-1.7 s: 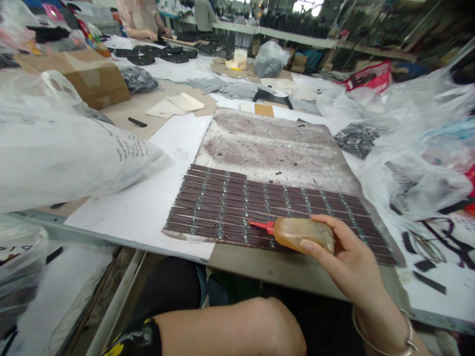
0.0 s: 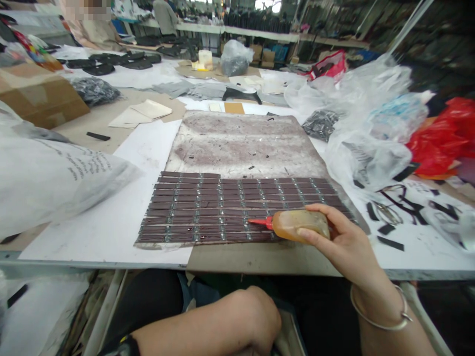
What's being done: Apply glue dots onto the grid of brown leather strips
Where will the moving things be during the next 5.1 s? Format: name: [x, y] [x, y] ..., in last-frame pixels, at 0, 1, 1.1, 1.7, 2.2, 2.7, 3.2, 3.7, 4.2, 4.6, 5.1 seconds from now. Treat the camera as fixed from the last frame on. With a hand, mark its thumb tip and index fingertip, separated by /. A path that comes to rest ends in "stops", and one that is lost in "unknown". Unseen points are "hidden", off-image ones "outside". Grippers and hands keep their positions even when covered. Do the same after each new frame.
amber glue bottle with red nozzle: hidden [324, 227] [326, 227] [344, 229] [335, 230] [354, 233] [344, 235] [358, 237] [372, 240] [379, 240] [386, 241]
left hand: outside/[258, 347] [257, 353]/[257, 343] [257, 353]/[258, 343] [263, 354]/[257, 333] [265, 351]/[257, 329] [265, 352]/[255, 328] [265, 350]/[254, 326] [260, 346]/[253, 329] [257, 344]/[252, 331] [256, 342]/[252, 330] [252, 338]/[251, 330]

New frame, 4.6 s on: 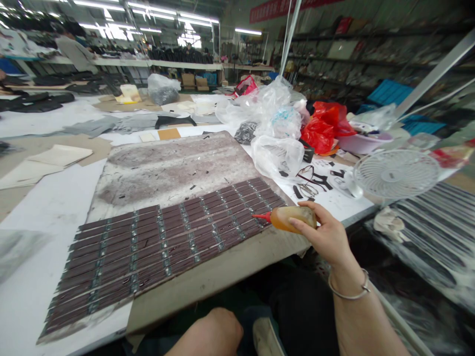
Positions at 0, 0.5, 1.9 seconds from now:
amber glue bottle with red nozzle: [292, 218] [296, 217] [314, 212]
right hand: [292, 219]/[298, 205] [297, 217]/[303, 203] [313, 211]/[323, 201]

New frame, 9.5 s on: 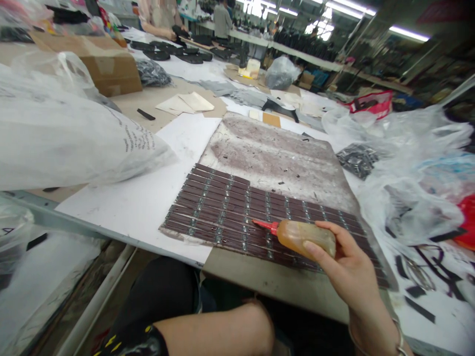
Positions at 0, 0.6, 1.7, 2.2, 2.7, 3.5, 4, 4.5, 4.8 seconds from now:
amber glue bottle with red nozzle: [304, 238] [319, 244] [310, 243] [327, 247] [327, 249] [351, 255] [360, 258] [368, 261] [374, 263]
right hand: [309, 244]/[317, 225] [325, 250]/[332, 231] [315, 249]/[322, 229] [333, 254]/[340, 233] [333, 254]/[340, 234] [358, 260]/[364, 240] [368, 262]/[372, 243] [375, 265]/[381, 246] [382, 266]/[387, 249]

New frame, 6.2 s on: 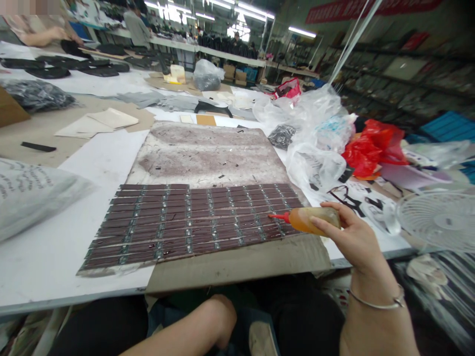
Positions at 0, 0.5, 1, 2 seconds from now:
amber glue bottle with red nozzle: [312, 220] [319, 220] [328, 221] [339, 222]
right hand: [313, 218]/[320, 207] [318, 217]/[327, 207] [326, 217]/[336, 209] [336, 218]/[349, 210]

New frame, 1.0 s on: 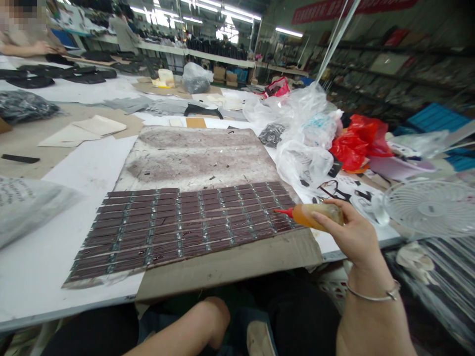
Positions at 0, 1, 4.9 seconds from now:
amber glue bottle with red nozzle: [315, 216] [327, 216] [143, 219]
right hand: [313, 212]/[323, 204] [323, 212]/[336, 204] [141, 223]/[149, 200]

